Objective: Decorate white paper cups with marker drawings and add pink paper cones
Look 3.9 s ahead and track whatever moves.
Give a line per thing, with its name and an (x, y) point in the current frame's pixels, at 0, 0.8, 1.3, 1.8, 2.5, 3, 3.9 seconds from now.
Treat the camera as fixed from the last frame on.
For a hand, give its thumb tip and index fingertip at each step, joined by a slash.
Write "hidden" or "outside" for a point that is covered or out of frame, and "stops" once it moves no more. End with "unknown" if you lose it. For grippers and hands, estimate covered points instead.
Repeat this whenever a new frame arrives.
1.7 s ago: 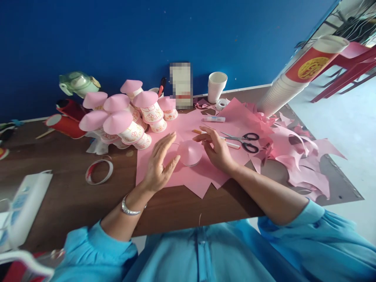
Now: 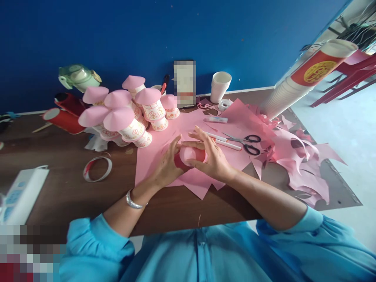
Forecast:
pink paper cone: (189, 154) (192, 153) (198, 153) (196, 153) (191, 152) (184, 144) (198, 135)
white paper cup with marker drawings: (191, 161) (194, 165) (198, 163) (197, 164) (191, 165) (183, 158) (191, 151)
left hand: (192, 165)/(180, 135) (190, 172)/(178, 128) (208, 165)/(211, 129) (208, 166)/(208, 132) (182, 164)/(180, 140) (195, 160)/(181, 139) (173, 148)/(179, 134)
right hand: (183, 162)/(192, 126) (205, 140)/(200, 127) (214, 136)/(214, 121) (212, 137)/(211, 122) (204, 142)/(199, 133) (201, 145)/(196, 138) (194, 161)/(190, 136)

